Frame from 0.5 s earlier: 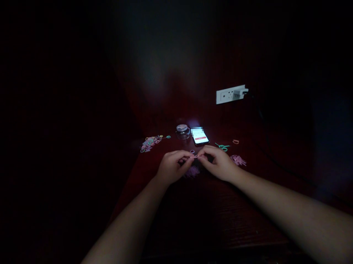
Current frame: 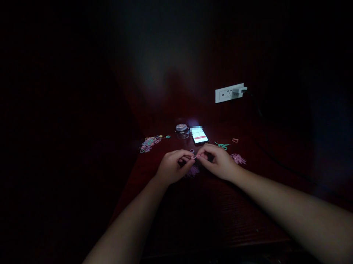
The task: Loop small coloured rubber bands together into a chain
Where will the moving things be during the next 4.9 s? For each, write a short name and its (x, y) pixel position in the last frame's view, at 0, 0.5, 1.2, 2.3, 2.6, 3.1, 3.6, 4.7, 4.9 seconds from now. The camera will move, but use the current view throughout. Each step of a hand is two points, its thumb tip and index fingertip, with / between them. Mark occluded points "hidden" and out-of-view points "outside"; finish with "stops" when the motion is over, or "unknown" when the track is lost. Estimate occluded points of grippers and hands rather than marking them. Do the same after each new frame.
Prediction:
pink hair band: (195, 157) (188, 151) (182, 150) stops
left hand: (193, 161)/(195, 157) (186, 154)/(187, 153) (180, 151)/(181, 149) (186, 154)/(186, 150) (185, 153)/(185, 150) (187, 152)/(184, 154) (153, 154)/(152, 150) (152, 147)/(153, 147) (151, 146)/(153, 146)

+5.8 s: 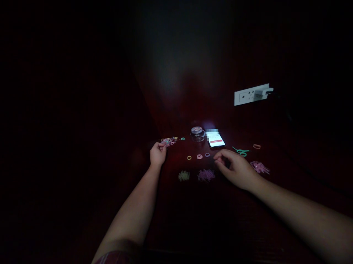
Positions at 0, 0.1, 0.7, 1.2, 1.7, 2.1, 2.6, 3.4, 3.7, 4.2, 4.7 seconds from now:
purple rubber band: (165, 145) (165, 145) (176, 142) (210, 158) (213, 161) (211, 156) (213, 158) (212, 158) (212, 161) stops
left hand: (166, 146)/(165, 147) (165, 145)/(164, 146) (175, 146)/(175, 145) (209, 160)/(209, 158) (211, 161)/(212, 160) (211, 158)/(212, 153) (213, 161)/(213, 156) (208, 159)/(209, 158) (207, 162)/(209, 161) stops

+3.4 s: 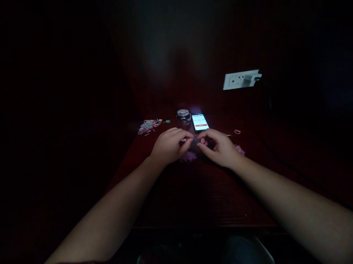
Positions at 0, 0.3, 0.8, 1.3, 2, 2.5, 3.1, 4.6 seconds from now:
purple rubber band: (195, 139) (195, 142) (195, 144) (195, 144) (195, 145) (195, 144) (194, 146) (190, 151)
left hand: (191, 140)/(192, 140) (190, 144)/(192, 143) (191, 146)/(192, 144) (191, 146)/(192, 144) (190, 146)/(191, 144) (189, 145)/(191, 143) (188, 144)/(191, 144) (189, 149)/(192, 149)
right hand: (198, 144)/(198, 141) (199, 145)/(199, 143) (199, 146)/(198, 147) (200, 145)/(200, 146) (201, 145)/(200, 146) (200, 146)/(200, 147) (199, 148)/(200, 151) (199, 153)/(198, 156)

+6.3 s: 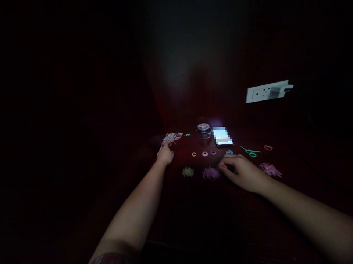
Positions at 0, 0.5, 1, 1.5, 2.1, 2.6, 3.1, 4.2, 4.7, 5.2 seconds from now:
yellow-green rubber band: hidden hidden (189, 146) (217, 159) (218, 161) stops
left hand: (171, 152)/(172, 143) (171, 150)/(171, 147) (186, 146)/(187, 147) (215, 158)/(217, 157) (217, 162)/(219, 160) (215, 161)/(217, 160) (215, 163)/(215, 159) (218, 167)/(217, 162) (217, 164)/(217, 164) (217, 164)/(217, 164)
right hand: (220, 167)/(221, 172) (220, 167)/(220, 172) (220, 166)/(220, 170) (220, 162)/(221, 165) stops

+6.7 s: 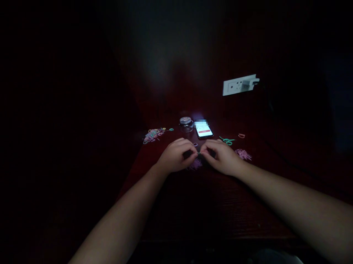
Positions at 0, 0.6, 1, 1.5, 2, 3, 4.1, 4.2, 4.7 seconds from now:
yellow-green rubber band: (199, 153) (199, 154) (199, 154) (198, 154) (199, 153) (171, 163) hidden hidden hidden
left hand: (197, 155)/(197, 156) (197, 154)/(198, 155) (197, 154)/(198, 155) (195, 154)/(196, 155) (195, 155)/(196, 155) (172, 161)/(173, 160) (165, 146)/(161, 141) stops

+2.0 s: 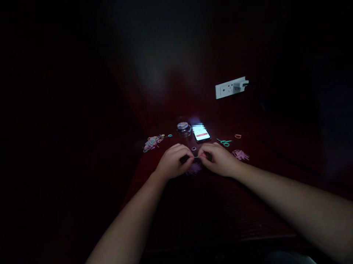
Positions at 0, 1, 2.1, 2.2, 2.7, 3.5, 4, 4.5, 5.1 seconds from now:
yellow-green rubber band: (196, 157) (171, 169) hidden hidden hidden hidden hidden hidden hidden
pale purple rubber band: hidden hidden hidden hidden hidden (162, 149) (196, 152) (197, 154) (198, 156)
left hand: (193, 159)/(194, 159) (172, 167)/(173, 166) (164, 152)/(160, 147) (166, 150)/(161, 146) (165, 151)/(162, 148) (162, 151)/(164, 150) (193, 154)/(191, 150) (196, 158)/(194, 152) (196, 161)/(195, 152)
right hand: (202, 158)/(201, 160) (201, 160)/(202, 162) (200, 158)/(202, 162) (200, 158)/(202, 162) (201, 157)/(203, 161) (201, 155)/(202, 159) (201, 155)/(198, 154) (201, 154)/(201, 157) (201, 155)/(201, 158)

